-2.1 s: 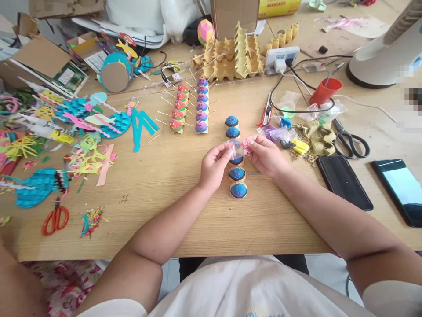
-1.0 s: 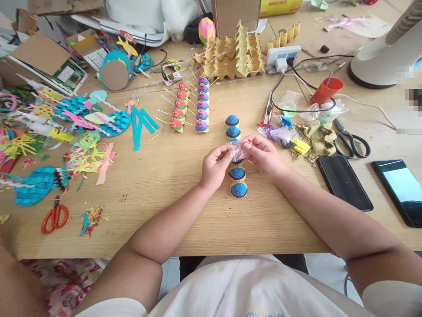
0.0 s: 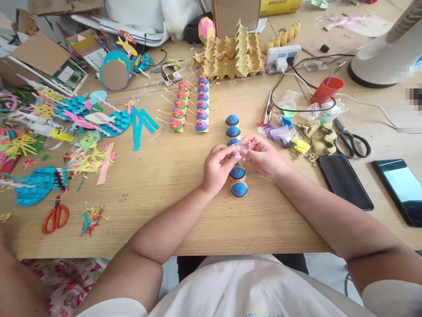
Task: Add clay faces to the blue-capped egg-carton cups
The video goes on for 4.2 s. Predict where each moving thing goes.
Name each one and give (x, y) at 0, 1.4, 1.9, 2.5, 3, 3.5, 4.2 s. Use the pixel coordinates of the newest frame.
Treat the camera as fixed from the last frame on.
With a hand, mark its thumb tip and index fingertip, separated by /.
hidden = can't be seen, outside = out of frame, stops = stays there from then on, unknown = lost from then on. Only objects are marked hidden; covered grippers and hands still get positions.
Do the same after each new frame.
small clear plastic bag of pink clay: (242, 150) (242, 151) (242, 151) (252, 138) (258, 134) (257, 137) (251, 148)
left hand: (239, 155)/(239, 148) (236, 154)/(239, 152) (236, 155)/(238, 153) (226, 147)/(232, 143) (227, 144)/(228, 148) (227, 142)/(224, 144) (229, 144)/(229, 146)
right hand: (241, 151)/(244, 145) (239, 153)/(242, 147) (239, 153)/(242, 147) (251, 134)/(254, 136) (253, 134)/(261, 134) (250, 137)/(258, 130) (259, 134)/(259, 125)

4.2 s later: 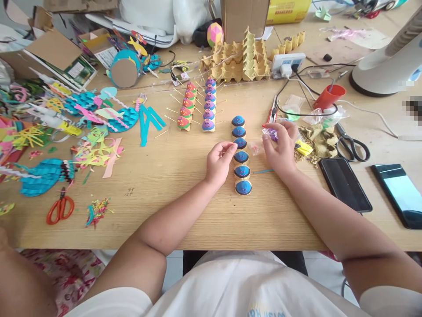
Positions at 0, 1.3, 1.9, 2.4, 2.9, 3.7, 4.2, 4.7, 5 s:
tiny piece of pink clay: (235, 145) (245, 153) (245, 154) (244, 154) (244, 153) (248, 147) stops
left hand: (236, 143)/(235, 145) (225, 148)/(245, 151) (226, 148)/(247, 152) (232, 149)/(248, 152) (229, 147)/(246, 154) (220, 144)/(243, 146) (227, 147)/(248, 152) unknown
right hand: (264, 135)/(264, 126) (241, 156)/(252, 127) (242, 160)/(254, 126) (241, 159)/(254, 126) (240, 160)/(252, 127) (248, 150)/(245, 147) (246, 151)/(244, 148) (244, 154)/(243, 149) (246, 151)/(242, 147)

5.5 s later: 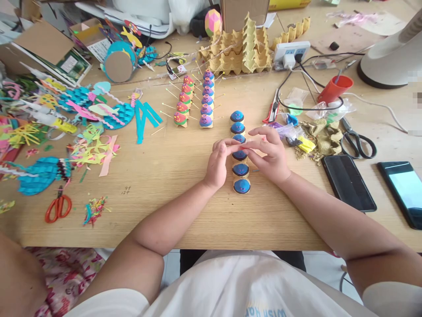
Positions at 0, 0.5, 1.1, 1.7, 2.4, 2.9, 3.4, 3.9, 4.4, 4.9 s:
tiny piece of pink clay: (242, 145) (244, 153) (243, 152) (244, 150) (247, 144) (244, 148) (264, 131) (257, 138) (249, 146) (252, 162)
left hand: (219, 143)/(244, 146) (220, 144)/(247, 146) (222, 146)/(248, 147) (221, 145)/(247, 148) (218, 143)/(245, 146) (222, 148)/(248, 150) (202, 135)/(231, 134) (237, 144)/(231, 139) (247, 150)/(246, 149) (244, 161)/(244, 152)
right hand: (244, 150)/(240, 147) (239, 156)/(237, 141) (239, 155)/(241, 134) (240, 153)/(242, 133) (251, 141)/(248, 143) (243, 151)/(242, 147) (262, 127)/(254, 142) (256, 133)/(251, 150) (253, 141)/(255, 159) (258, 167)/(253, 171)

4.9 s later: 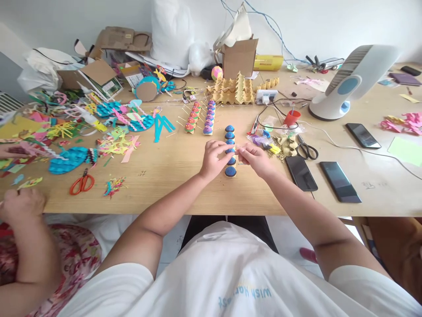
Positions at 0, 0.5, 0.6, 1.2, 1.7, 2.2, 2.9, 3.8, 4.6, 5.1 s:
tiny piece of pink clay: (237, 149) (246, 162) (247, 162) (244, 167) (239, 158) (239, 147) (234, 153) (236, 154) (234, 153) (239, 149)
left hand: (232, 151)/(233, 146) (213, 157)/(216, 155) (213, 157)/(215, 155) (226, 177)/(222, 156) (227, 167)/(229, 151) (227, 148)/(229, 145) (230, 151)/(232, 150) (235, 156)/(235, 155) (233, 155)/(232, 155) (232, 152)/(231, 154)
right hand: (239, 148)/(238, 158) (245, 161)/(243, 164) (247, 160)/(246, 168) (242, 166)/(244, 171) (235, 157)/(238, 163) (238, 144)/(238, 152) (235, 151)/(233, 158) (238, 151)/(234, 161) (233, 155)/(231, 154) (239, 147)/(240, 151)

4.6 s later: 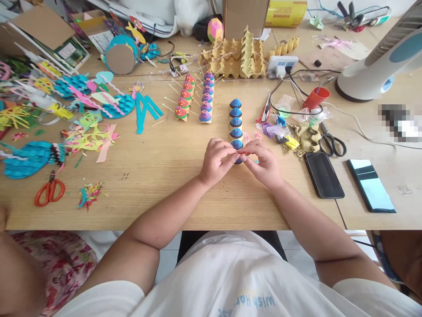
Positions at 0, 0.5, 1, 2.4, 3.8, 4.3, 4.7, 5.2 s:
tiny piece of pink clay: (241, 152) (248, 147) (254, 143) (243, 153) (237, 147) (240, 150) stops
left hand: (240, 155)/(239, 155) (238, 151)/(236, 152) (223, 139)/(219, 146) (240, 154)/(240, 151) (235, 149)/(237, 149) (238, 152)/(240, 151) (242, 156)/(242, 156) (240, 154)/(241, 151)
right hand: (240, 156)/(238, 155) (249, 146)/(249, 149) (254, 140)/(254, 148) (246, 148)/(249, 159) (248, 147)/(245, 158) (247, 145)/(243, 158) (244, 146)/(248, 166) (242, 152)/(242, 156)

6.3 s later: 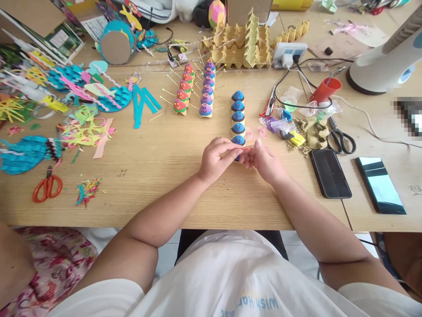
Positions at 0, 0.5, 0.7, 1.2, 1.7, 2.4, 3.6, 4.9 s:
tiny piece of pink clay: (245, 149) (244, 149) (245, 149) (245, 150) (243, 146) (244, 147) (244, 151) (237, 144)
right hand: (256, 137)/(242, 160) (245, 147)/(243, 152) (246, 145)/(246, 156) (248, 145)/(242, 152) (247, 146)/(249, 153) (247, 143)/(245, 156) (242, 149)/(244, 153) (245, 144)/(246, 149)

